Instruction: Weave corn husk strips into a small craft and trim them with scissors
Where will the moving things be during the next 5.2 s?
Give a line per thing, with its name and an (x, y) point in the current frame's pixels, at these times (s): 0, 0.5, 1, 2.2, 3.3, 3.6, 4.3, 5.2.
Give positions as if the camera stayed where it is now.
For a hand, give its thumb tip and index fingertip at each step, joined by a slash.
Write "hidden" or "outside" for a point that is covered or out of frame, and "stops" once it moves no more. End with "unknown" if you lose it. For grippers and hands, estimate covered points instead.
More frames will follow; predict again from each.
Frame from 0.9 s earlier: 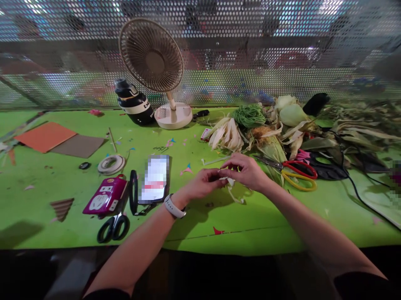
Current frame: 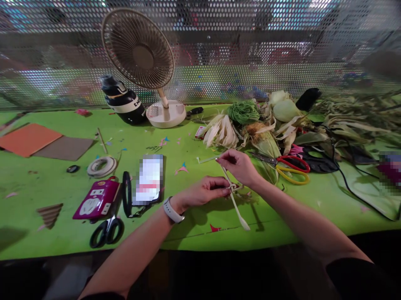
pale corn husk strip craft: (232, 189) (226, 172) (226, 170) (222, 176) (220, 177) (217, 168) (215, 163) (213, 161)
left hand: (232, 193)/(235, 192) (224, 176)/(224, 169) (221, 173)/(225, 163) (225, 173)/(224, 177) (230, 178)/(228, 186) (216, 161)/(216, 167) (218, 165)/(216, 166) (209, 160)/(207, 152)
right hand: (217, 160)/(220, 163) (220, 158)/(227, 168) (221, 160)/(219, 167) (222, 153)/(222, 148) (213, 167)/(211, 167) (222, 156)/(227, 160) (219, 158)/(224, 166) (223, 169)/(214, 166)

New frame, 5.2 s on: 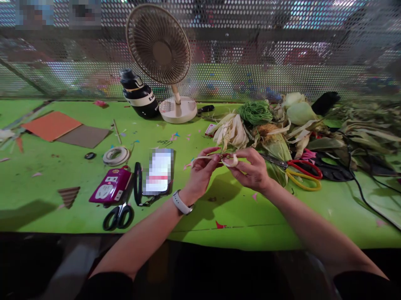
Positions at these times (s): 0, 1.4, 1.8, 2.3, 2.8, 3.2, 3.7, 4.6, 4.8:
pale corn husk strip craft: (223, 158) (232, 168) (229, 163) (227, 158) (229, 160) (231, 159) (226, 160) stops
left hand: (220, 157)/(218, 150) (233, 172)/(227, 165) (229, 170)/(227, 162) (224, 165)/(222, 159) (228, 168)/(228, 161) (221, 164)/(229, 163) (229, 165)/(225, 164) (230, 169)/(231, 161) (227, 163)/(228, 160)
right hand: (233, 167)/(224, 164) (230, 157)/(231, 160) (238, 147)/(233, 155) (233, 153)/(235, 162) (234, 157)/(232, 161) (231, 153)/(237, 162) (234, 155)/(233, 154) (232, 161)/(229, 162) (231, 162)/(227, 161)

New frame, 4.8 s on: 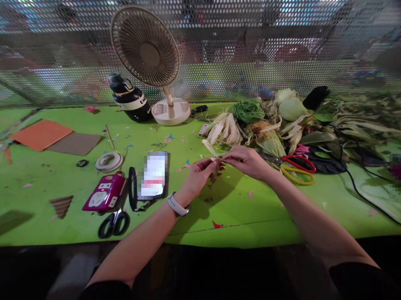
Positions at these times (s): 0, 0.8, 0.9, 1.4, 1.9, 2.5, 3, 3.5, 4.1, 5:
left hand: (221, 163)/(222, 160) (217, 163)/(215, 155) (218, 164)/(217, 156) (223, 169)/(224, 162) (225, 171)/(227, 168) (220, 164)/(222, 164) (214, 158)/(215, 160) (216, 160)/(218, 163) (221, 164)/(225, 167) (223, 165)/(222, 163)
right hand: (225, 161)/(222, 161) (225, 160)/(224, 161) (226, 161)/(224, 161) (226, 157)/(227, 160) (225, 158)/(225, 159) (227, 152)/(227, 155) (224, 157)/(220, 165) (219, 163)/(222, 162) (222, 159)/(224, 163) (222, 159)/(221, 157)

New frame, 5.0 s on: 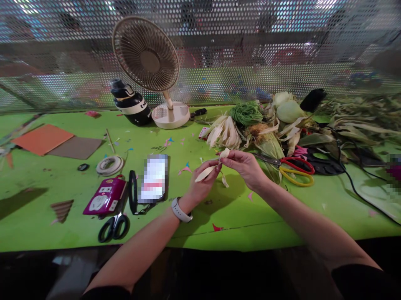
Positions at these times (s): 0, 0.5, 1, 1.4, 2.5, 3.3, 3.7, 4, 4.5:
pale corn husk strip craft: (219, 164) (220, 164) (219, 163) (221, 165) (219, 164) (222, 172) (221, 169) stops
left hand: (222, 167)/(222, 166) (222, 170)/(222, 169) (222, 168)/(222, 169) (187, 149)/(193, 145) (221, 170)/(222, 167) (225, 170)/(226, 170) (222, 168)/(222, 169) stops
right hand: (221, 162)/(221, 160) (224, 159)/(220, 161) (220, 164)/(218, 163) (222, 162)/(222, 163) (222, 164)/(220, 163) (248, 136)/(251, 139) (250, 133)/(252, 137) (255, 129)/(258, 134) (248, 151)/(246, 146)

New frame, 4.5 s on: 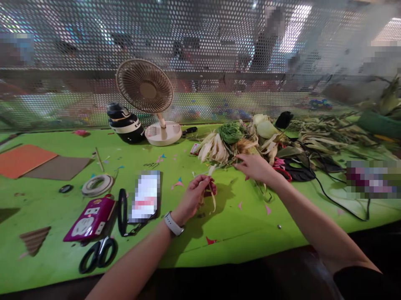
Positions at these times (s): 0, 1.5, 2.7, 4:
pale corn husk strip craft: (210, 183) (210, 183) (217, 184) (195, 190)
red and yellow handled scissors: (276, 172) (276, 172) (276, 172) (268, 176)
left hand: (212, 178)/(212, 182) (209, 177)/(210, 177) (215, 186)/(215, 185) (192, 182)/(196, 183)
right hand: (235, 164)/(234, 159) (221, 198)/(220, 204) (218, 175)/(217, 154) (277, 182)/(278, 177)

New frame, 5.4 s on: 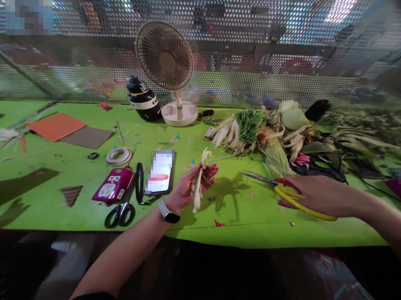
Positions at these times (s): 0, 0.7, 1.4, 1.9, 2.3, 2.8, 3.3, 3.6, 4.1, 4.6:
pale corn husk strip craft: (200, 178) (201, 179) (200, 179) (200, 179) (203, 187) (224, 173) (227, 169) (230, 170) stops
red and yellow handled scissors: (285, 190) (250, 177) (250, 171) (253, 164) (272, 182) (280, 185) stops
left hand: (202, 165)/(204, 168) (203, 168)/(205, 170) (203, 168)/(205, 170) (203, 168)/(204, 171) (207, 173)/(210, 178) (228, 161)/(230, 165) (229, 166)/(229, 165) (231, 169)/(230, 162) (233, 172)/(235, 166) (231, 171)/(234, 165)
right hand: (281, 201)/(284, 191) (248, 176)/(246, 188) (247, 169)/(246, 181) (247, 162)/(250, 174) (273, 187)/(273, 181) (234, 172)/(231, 174) (233, 158)/(232, 165) (231, 163)/(224, 164) (233, 169)/(225, 156) (238, 158)/(230, 169)

